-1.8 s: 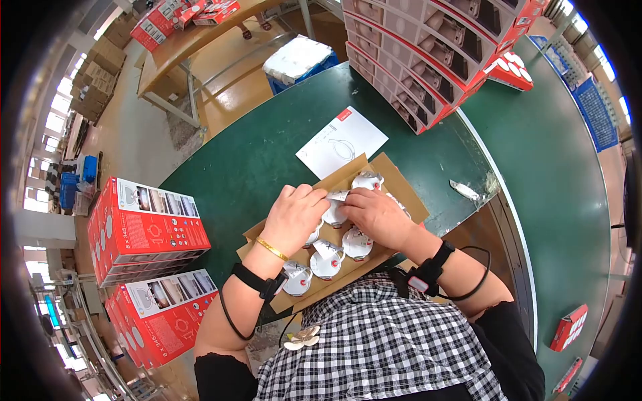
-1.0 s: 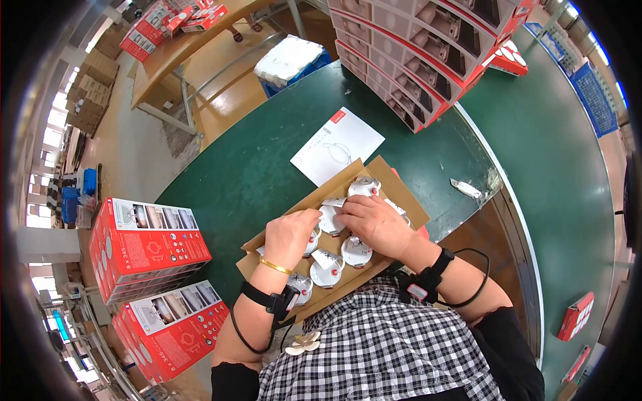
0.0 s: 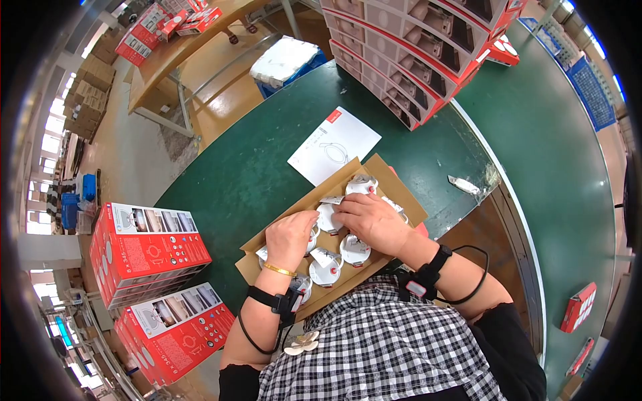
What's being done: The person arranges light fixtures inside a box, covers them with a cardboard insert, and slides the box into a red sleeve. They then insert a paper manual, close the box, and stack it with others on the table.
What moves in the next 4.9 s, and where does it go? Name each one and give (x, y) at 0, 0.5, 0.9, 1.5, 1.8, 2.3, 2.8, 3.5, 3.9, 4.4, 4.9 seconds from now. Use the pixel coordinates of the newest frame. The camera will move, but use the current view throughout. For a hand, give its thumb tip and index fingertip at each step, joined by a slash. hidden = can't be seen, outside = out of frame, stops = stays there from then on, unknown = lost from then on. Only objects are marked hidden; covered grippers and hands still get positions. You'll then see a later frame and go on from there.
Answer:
red cardboard insert tray with eight white lights: (331, 238) (332, 238) (334, 237) (337, 240) (336, 234) (339, 231) (338, 226) (338, 224) (339, 223) (334, 237) (326, 244)
left hand: (316, 218)/(315, 216) (332, 242)/(329, 238) (341, 257)/(339, 253) (344, 193)/(345, 189) (347, 194)/(345, 190) (348, 192)/(346, 189) (374, 228)/(371, 223) (375, 227)/(374, 222) (375, 227)/(374, 222) (263, 254)/(264, 243) (295, 314)/(259, 281)
right hand: (350, 226)/(339, 218) (365, 265)/(367, 262) (371, 251)/(372, 248) (380, 196)/(372, 186) (375, 194)/(369, 186) (375, 193)/(371, 185) (400, 222)/(401, 200) (396, 228)/(394, 202) (396, 229)/(393, 203) (423, 201)/(417, 181) (413, 194)/(397, 176)

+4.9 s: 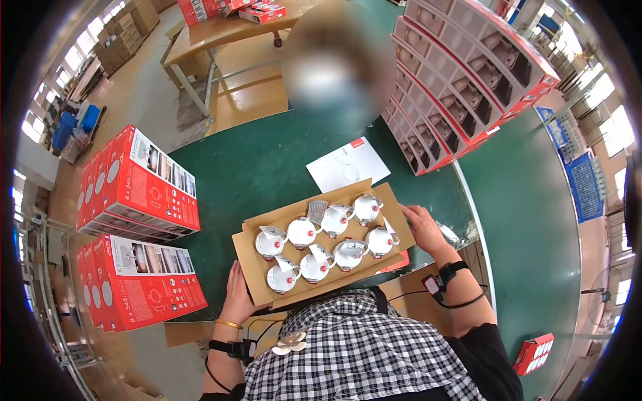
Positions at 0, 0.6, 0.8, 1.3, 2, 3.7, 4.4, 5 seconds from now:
red cardboard insert tray with eight white lights: (323, 245) (326, 241) (328, 239) (331, 192) (416, 289) hidden (497, 359) (446, 306)
red Xanlite box with window and flaps: (395, 264) (395, 264) (395, 264) (395, 264) (316, 246) hidden hidden (311, 251)
left hand: (269, 304)/(248, 261) (274, 300)/(253, 256) (271, 299)/(249, 252) (238, 212)/(231, 221) (343, 254)/(341, 257) unknown
right hand: (407, 225)/(398, 206) (395, 234)/(384, 197) (388, 230)/(383, 192) (397, 177)/(389, 171) (462, 319)/(452, 318) unknown

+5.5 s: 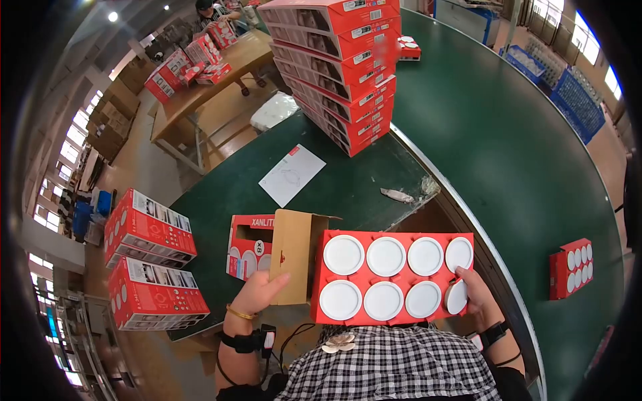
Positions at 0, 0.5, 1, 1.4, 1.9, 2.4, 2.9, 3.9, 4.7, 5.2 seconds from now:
red cardboard insert tray with eight white lights: (394, 278) (395, 283) (397, 279) (399, 273) (390, 264) (369, 251) (363, 250) (360, 246) (352, 256) (353, 259)
red Xanlite box with window and flaps: (273, 251) (277, 251) (270, 252) (259, 254) (248, 258) (240, 246) (248, 251) (254, 254) (248, 256) (256, 261)
left hand: (286, 276)/(293, 273) (297, 294)/(295, 294) (296, 297)/(294, 301) (294, 296)/(292, 295) (286, 285)/(288, 283) (287, 266)/(282, 259) (295, 302)/(288, 288) (297, 289)/(291, 284) (286, 297)/(276, 278) (293, 301)/(284, 281)
right hand: (457, 269)/(447, 266) (457, 276)/(450, 275) (467, 286)/(464, 282) (467, 283)/(464, 280) (458, 275)/(454, 276) (421, 240)/(414, 245) (411, 240)/(405, 245) (406, 241)/(400, 245) (403, 255)/(397, 253) (399, 251)/(394, 247)

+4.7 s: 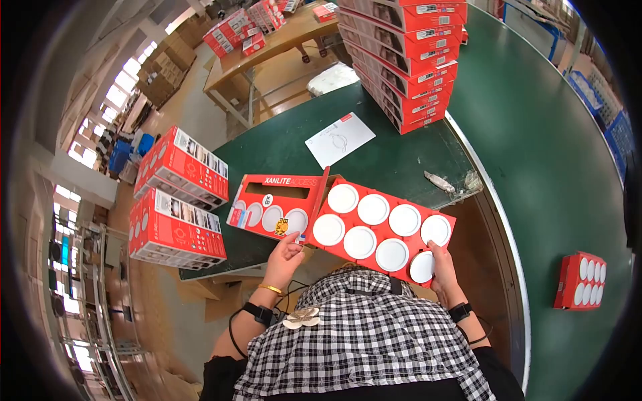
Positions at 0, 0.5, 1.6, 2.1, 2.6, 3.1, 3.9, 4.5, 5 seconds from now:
red cardboard insert tray with eight white lights: (379, 231) (380, 234) (380, 242) (384, 242) (402, 243) (385, 243) (384, 244) (377, 241) (382, 237)
red Xanlite box with window and flaps: (277, 207) (283, 213) (287, 213) (284, 215) (302, 222) (318, 219) (319, 211) (331, 220) (327, 219)
left hand: (304, 256)/(299, 235) (309, 261)/(306, 239) (319, 228)/(321, 215) (311, 225)/(319, 217) (336, 237)/(339, 223) (347, 199)/(355, 182) (348, 200)/(349, 201) (370, 204)/(373, 200) (386, 196)/(386, 202)
right hand: (430, 242)/(424, 240) (427, 237)/(423, 233) (423, 249)/(421, 244) (427, 251)/(424, 244) (446, 248)/(442, 242) (441, 247)/(438, 242) (440, 248)/(437, 247) (417, 245)/(413, 245) (402, 249)/(420, 238)

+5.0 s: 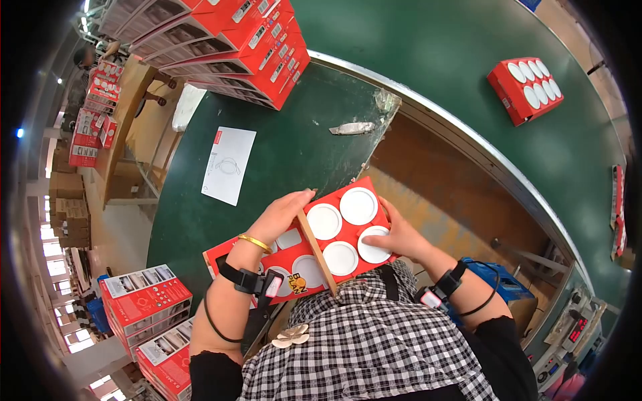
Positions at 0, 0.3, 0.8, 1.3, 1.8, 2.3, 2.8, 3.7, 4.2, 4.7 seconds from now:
red cardboard insert tray with eight white lights: (338, 233) (341, 233) (339, 236) (325, 240) (329, 246) (325, 238) (320, 241) (325, 239) (263, 262) (153, 313)
red Xanlite box with window and flaps: (273, 266) (272, 263) (262, 257) (256, 258) (259, 262) (255, 264) (254, 262) (257, 261) (231, 274) (159, 315)
left hand: (308, 196)/(314, 197) (310, 206)/(315, 203) (314, 210)/(303, 187) (306, 253)/(303, 242) (302, 257)/(301, 252) (298, 256)/(296, 251) (297, 255)/(295, 249) (300, 254)/(298, 250) (207, 290)/(217, 274) (112, 323)/(115, 302)
right hand: (366, 232)/(375, 200) (366, 228)/(380, 188) (344, 219)/(358, 185) (341, 239)/(338, 232) (326, 239)/(308, 222) (353, 234)/(343, 209) (341, 243)/(330, 213) (348, 257)/(334, 217) (293, 266)/(260, 238) (171, 316)/(145, 323)

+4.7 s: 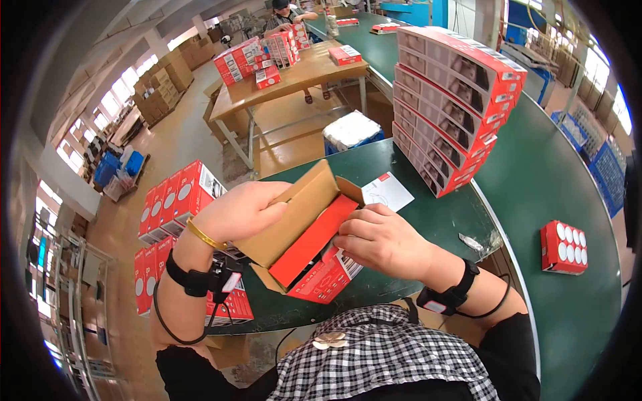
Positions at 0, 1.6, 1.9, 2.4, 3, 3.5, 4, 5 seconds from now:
white paper manual: (387, 192) (376, 195) (380, 184) (387, 203) (414, 285) (440, 197) (362, 214) (326, 247)
left hand: (283, 208)/(295, 199) (325, 279)/(310, 269) (324, 272)/(309, 261) unknown
right hand: (357, 256)/(335, 241) (401, 205)/(391, 198) (399, 197)/(388, 190) unknown

